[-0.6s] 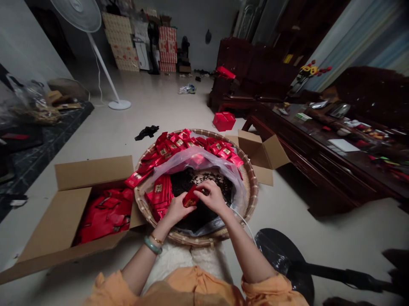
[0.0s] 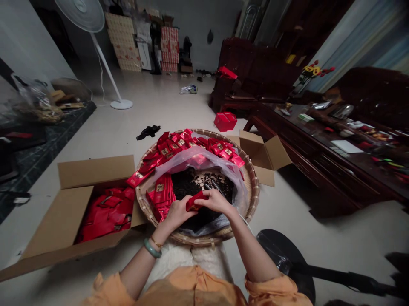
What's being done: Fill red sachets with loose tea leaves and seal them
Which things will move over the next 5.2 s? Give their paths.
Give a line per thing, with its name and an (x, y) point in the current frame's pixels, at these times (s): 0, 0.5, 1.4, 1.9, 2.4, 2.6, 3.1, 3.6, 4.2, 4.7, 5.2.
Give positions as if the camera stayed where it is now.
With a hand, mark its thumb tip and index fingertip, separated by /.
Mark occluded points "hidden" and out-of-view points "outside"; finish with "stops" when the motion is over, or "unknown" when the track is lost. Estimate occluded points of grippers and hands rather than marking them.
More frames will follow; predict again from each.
red foil tea sachet: (194, 201) (195, 202) (192, 205) (194, 208) (196, 204) (197, 202) (194, 205) (189, 207) (194, 208) (193, 214) (197, 214)
left hand: (195, 212)/(194, 201) (197, 213)/(197, 205) (193, 201)/(202, 203) (195, 206)/(203, 207) (196, 210)/(196, 197) (196, 208)/(197, 197) (199, 211)/(194, 203) (196, 211)/(196, 203) (198, 208)/(196, 203) (198, 196)/(198, 198) (209, 219)/(203, 212)
right hand: (194, 201)/(194, 202) (198, 201)/(202, 206) (200, 190)/(202, 195) (201, 189)/(202, 197) (199, 196)/(205, 207) (201, 194)/(208, 205) (195, 206)/(199, 208) (196, 213)/(191, 213) (201, 204)/(198, 203) (198, 195)/(200, 196) (193, 194)/(201, 199)

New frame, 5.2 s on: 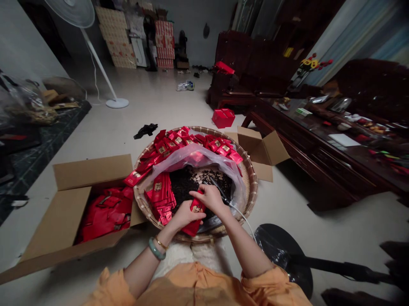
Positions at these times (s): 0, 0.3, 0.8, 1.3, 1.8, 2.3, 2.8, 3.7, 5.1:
red foil tea sachet: (196, 212) (196, 213) (190, 215) (189, 208) (191, 212) (190, 214) (188, 214) (188, 215) hidden
black handheld heat sealer: (220, 190) (220, 190) (220, 190) (210, 188) (200, 191) (198, 191) (198, 191) (197, 192) (209, 190)
left hand: (207, 216)/(201, 209) (203, 226)/(200, 212) (198, 206)/(200, 206) (197, 203)/(197, 199) (200, 206)/(198, 201) (191, 196)/(200, 208) (187, 195)/(199, 210) (187, 196)/(199, 207) unknown
right hand: (191, 192)/(199, 196) (193, 189)/(204, 197) (190, 190)/(199, 197) (212, 191)/(216, 181) (200, 197)/(199, 188) (198, 195)/(196, 192) (198, 194)/(198, 191) (197, 195)/(197, 196) (206, 189)/(209, 187)

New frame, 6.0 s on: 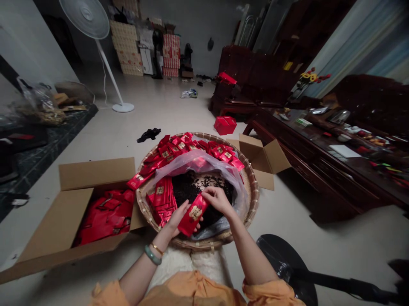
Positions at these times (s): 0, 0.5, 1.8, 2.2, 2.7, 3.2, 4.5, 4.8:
red foil tea sachet: hidden (162, 193) (187, 213) (189, 215) (192, 200) (192, 203) (191, 208) (190, 210)
left hand: (188, 200)/(197, 210) (165, 195)/(161, 188) (187, 204)/(186, 193) (187, 203)/(185, 193) (187, 205)/(188, 200) (186, 198)/(190, 210) (185, 200)/(188, 197) (183, 202)/(182, 206)
right hand: (204, 193)/(203, 197) (219, 175)/(217, 171) (193, 203)/(192, 189) (196, 201)/(192, 194) (201, 197)/(201, 201) (201, 200)/(202, 204) (204, 207)/(195, 206) (202, 203)/(192, 207)

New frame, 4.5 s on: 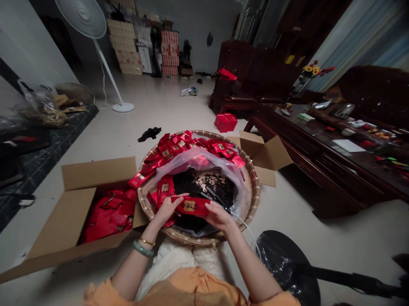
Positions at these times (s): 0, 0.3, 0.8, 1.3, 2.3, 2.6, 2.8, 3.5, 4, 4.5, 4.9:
red foil tea sachet: (191, 206) (190, 207) (192, 210) (192, 211) (174, 196) (171, 196) (175, 196) (188, 198) stops
left hand: (186, 198)/(189, 195) (183, 199)/(183, 203) (183, 214)/(194, 201) (187, 216)/(193, 203) (177, 200)/(171, 189) (175, 200)/(169, 189) (179, 199)/(173, 188) (189, 201)/(186, 191) (193, 202)/(191, 191) stops
right hand: (204, 204)/(195, 203) (202, 200)/(193, 205) (202, 199)/(191, 206) (199, 198)/(187, 207) (179, 203)/(185, 182) (185, 201)/(185, 190) (191, 201)/(190, 192) (218, 182)/(213, 184) (222, 178)/(215, 178) (220, 178)/(209, 178) (218, 180)/(206, 182)

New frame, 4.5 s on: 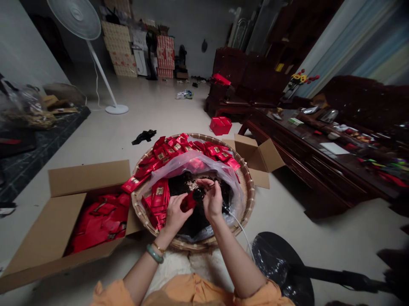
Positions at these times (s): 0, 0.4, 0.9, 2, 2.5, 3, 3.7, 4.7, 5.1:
red foil tea sachet: (188, 202) (186, 203) (183, 201) (185, 203) (185, 203) (187, 208) (188, 203) (177, 213) (179, 216)
left hand: (190, 206)/(188, 194) (190, 206)/(185, 193) (187, 204)/(183, 193) (189, 205)/(185, 194) (190, 207)/(187, 198) (191, 205)/(190, 204) (191, 208)/(189, 194) (175, 201)/(177, 190) (173, 204)/(176, 197)
right hand: (216, 182)/(205, 182) (215, 184)/(202, 185) (193, 203)/(191, 194) (193, 202)/(190, 196) (192, 199)/(189, 199) (202, 192)/(201, 188) (190, 201)/(191, 205) (189, 216)/(186, 209) (197, 206)/(196, 200)

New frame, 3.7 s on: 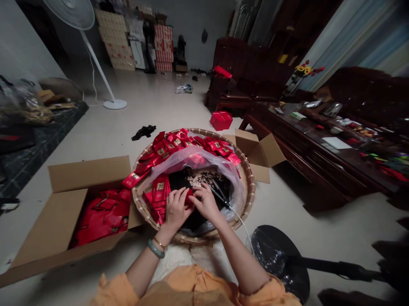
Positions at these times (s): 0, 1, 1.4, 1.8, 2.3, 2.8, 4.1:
red foil tea sachet: (189, 198) (178, 208) (180, 210) (181, 209) (184, 216) (192, 197) (188, 197)
left hand: (191, 203)/(189, 189) (176, 196)/(177, 186) (173, 199)/(177, 192) (176, 197)/(178, 189) (179, 199)/(184, 195) (195, 195)/(196, 196) (187, 194)/(189, 193)
right hand: (190, 196)/(191, 200) (190, 210)/(187, 203) (197, 201)/(196, 195) (205, 194)/(203, 190) (207, 191)/(207, 192) (208, 177)/(205, 176) (189, 197)/(188, 189)

